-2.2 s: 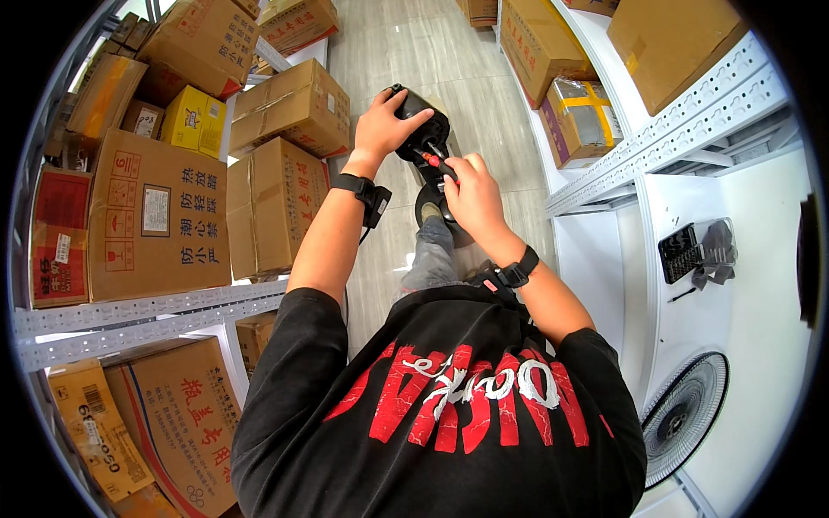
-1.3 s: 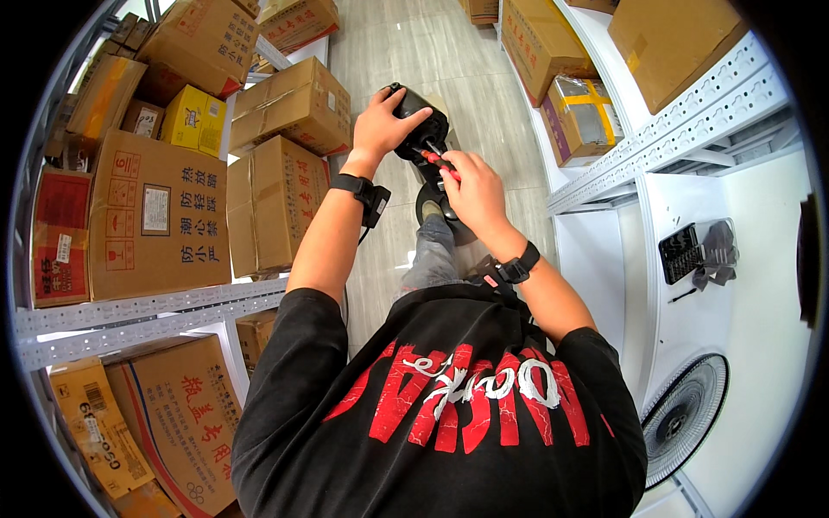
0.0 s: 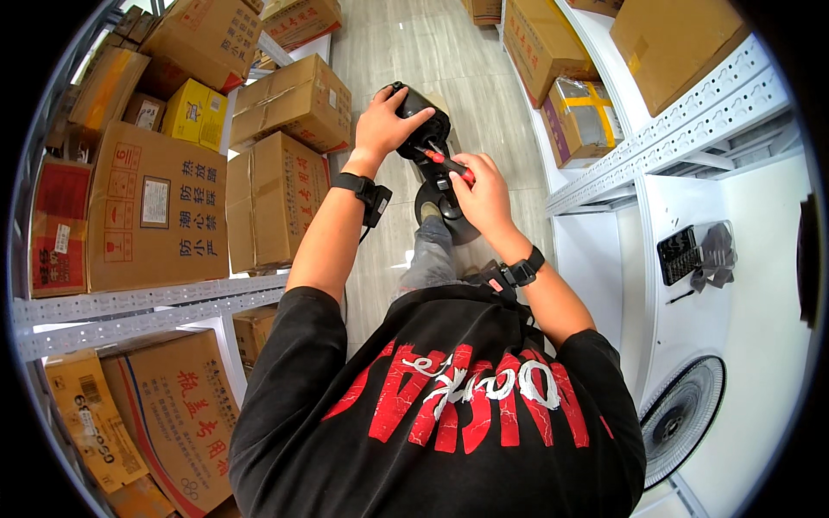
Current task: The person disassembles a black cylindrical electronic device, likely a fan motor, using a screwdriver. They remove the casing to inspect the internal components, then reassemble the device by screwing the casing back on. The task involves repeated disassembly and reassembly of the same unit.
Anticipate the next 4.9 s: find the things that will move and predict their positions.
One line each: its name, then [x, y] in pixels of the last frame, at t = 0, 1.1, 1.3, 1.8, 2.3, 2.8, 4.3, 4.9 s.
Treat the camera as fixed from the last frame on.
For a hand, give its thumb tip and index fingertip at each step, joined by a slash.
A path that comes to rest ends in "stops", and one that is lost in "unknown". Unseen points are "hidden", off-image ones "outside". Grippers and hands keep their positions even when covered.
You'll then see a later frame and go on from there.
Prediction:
red and black screwdriver: [449, 164] [449, 168] [448, 169] [449, 167] [449, 167] [449, 168] [567, 194] [666, 322]
right hand: [452, 172]/[458, 159] [454, 180]/[453, 164] [453, 179]/[452, 163] [455, 179]/[455, 164] [456, 179]/[455, 163] [452, 179]/[453, 163] [566, 214]/[575, 201] [658, 330]/[669, 326]

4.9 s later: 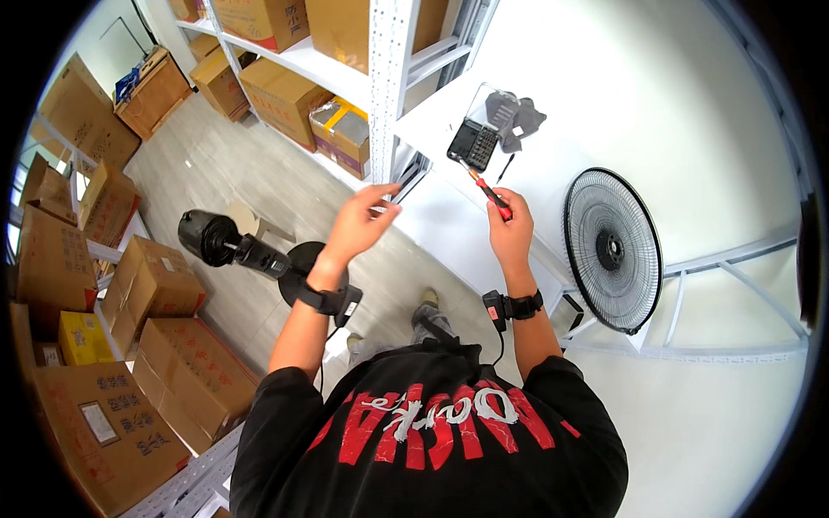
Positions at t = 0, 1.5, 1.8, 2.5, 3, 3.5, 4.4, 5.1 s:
red and black screwdriver: [488, 192] [489, 158] [446, 166] [314, 223] [265, 207] [253, 226] [247, 213] [247, 214]
left hand: [396, 208]/[398, 185] [444, 173]/[441, 154] [401, 161]/[413, 169] [265, 285]/[283, 288] [214, 276]/[227, 269] [211, 274]/[229, 266] [209, 267]/[220, 274] [211, 267]/[222, 274]
right hand: [489, 203]/[494, 192] [493, 163]/[492, 151] [456, 170]/[451, 158] [298, 225]/[300, 228] [254, 220]/[254, 219] [242, 241]/[250, 236] [231, 226]/[241, 223] [230, 224]/[242, 222]

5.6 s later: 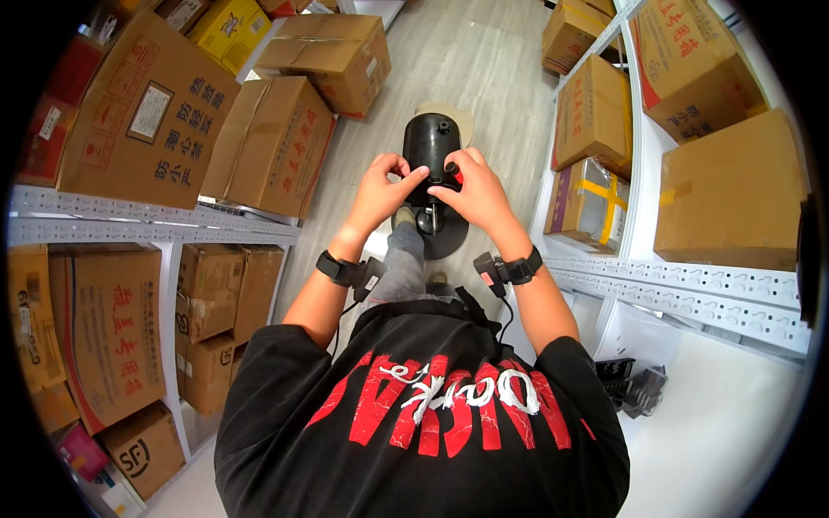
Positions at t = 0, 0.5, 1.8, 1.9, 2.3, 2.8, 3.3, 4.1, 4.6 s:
black pedestal fan with bare motor head: [431, 150] [436, 158] [437, 167] [435, 168] [430, 170] [426, 160] [432, 151] [431, 166] [436, 179]
red and black screwdriver: [453, 172] [452, 186] [471, 211] [471, 213] [471, 217] [468, 199] [473, 186] [472, 201] hidden
left hand: [424, 172]/[404, 179] [433, 178]/[408, 187] [422, 188]/[391, 198] [423, 193]/[391, 201] [398, 193]/[395, 191] [402, 171]/[413, 182] [394, 165]/[416, 177] [413, 208]/[415, 201] [413, 220]/[416, 213]
right hand: [433, 191]/[449, 165] [430, 205]/[449, 182] [433, 214]/[460, 205] [434, 216]/[460, 206] [447, 213]/[450, 201] [452, 188]/[448, 208] [461, 170]/[452, 199] [448, 201]/[448, 202] [451, 213]/[448, 217]

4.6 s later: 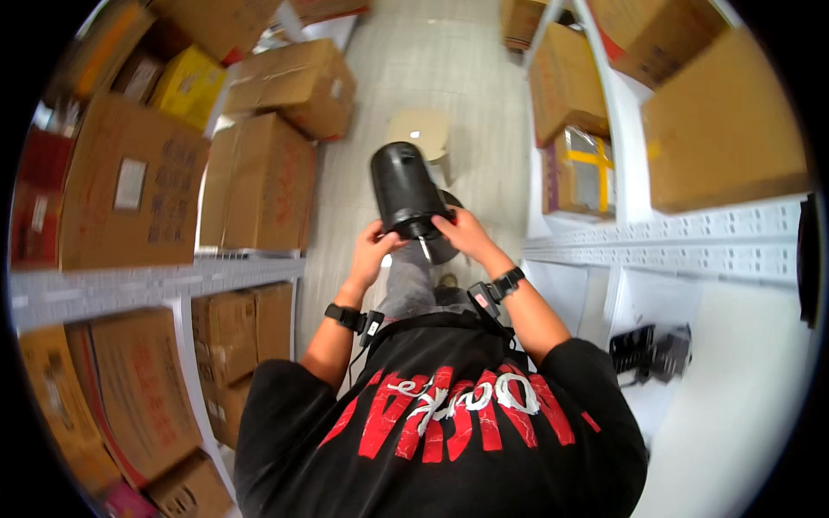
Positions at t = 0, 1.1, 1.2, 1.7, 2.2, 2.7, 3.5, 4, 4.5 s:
black pedestal fan with bare motor head: [405, 188] [402, 175] [402, 175] [402, 175] [402, 175] [402, 175] [402, 175] [406, 168] [414, 166]
thin black precision screwdriver: [625, 383] [625, 383] [625, 383] [625, 383] [626, 378] [652, 435] [419, 338] [456, 162] [436, 151]
left hand: [394, 233]/[398, 225] [360, 246]/[359, 257] [360, 246]/[359, 258] [417, 263]/[412, 272] [424, 267]/[420, 277] [483, 317]/[482, 320] [394, 298]/[395, 287] [394, 212]/[383, 185] [430, 216]/[399, 189]
right hand: [429, 217]/[430, 221] [609, 395]/[623, 397] [610, 392]/[623, 394] [609, 386]/[620, 382] [604, 368]/[612, 367] [625, 408]/[634, 403] [450, 300]/[440, 301] [459, 131]/[459, 158] [435, 124]/[444, 155]

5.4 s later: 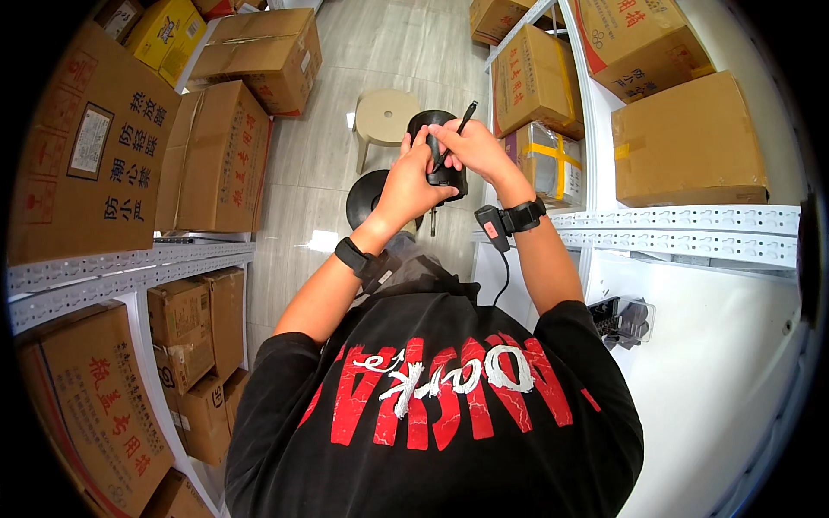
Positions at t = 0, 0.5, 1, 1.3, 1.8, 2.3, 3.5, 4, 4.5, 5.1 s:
black pedestal fan with bare motor head: [437, 149] [439, 143] [445, 151] [448, 158] [437, 164] [445, 161] [444, 172] [445, 166] [436, 169] [437, 166]
thin black precision screwdriver: [460, 129] [448, 144] [445, 202] [449, 217] [453, 199] [438, 212] [446, 230] [453, 248] [493, 219] [470, 204]
left hand: [451, 194]/[427, 171] [448, 200]/[436, 172] [441, 201]/[428, 190] [437, 207]/[421, 196] [416, 210]/[404, 181] [421, 195]/[414, 171] [418, 199]/[412, 179] [414, 191]/[413, 171] [406, 192]/[417, 178] [406, 190]/[416, 173]
right hand: [431, 128]/[441, 150] [422, 153]/[430, 172] [416, 196]/[432, 195] [423, 207]/[435, 210] [430, 195]/[433, 208] [424, 210]/[435, 210] [441, 222]/[438, 214] [442, 227]/[433, 209] [475, 214]/[469, 210] [448, 206]/[448, 206]

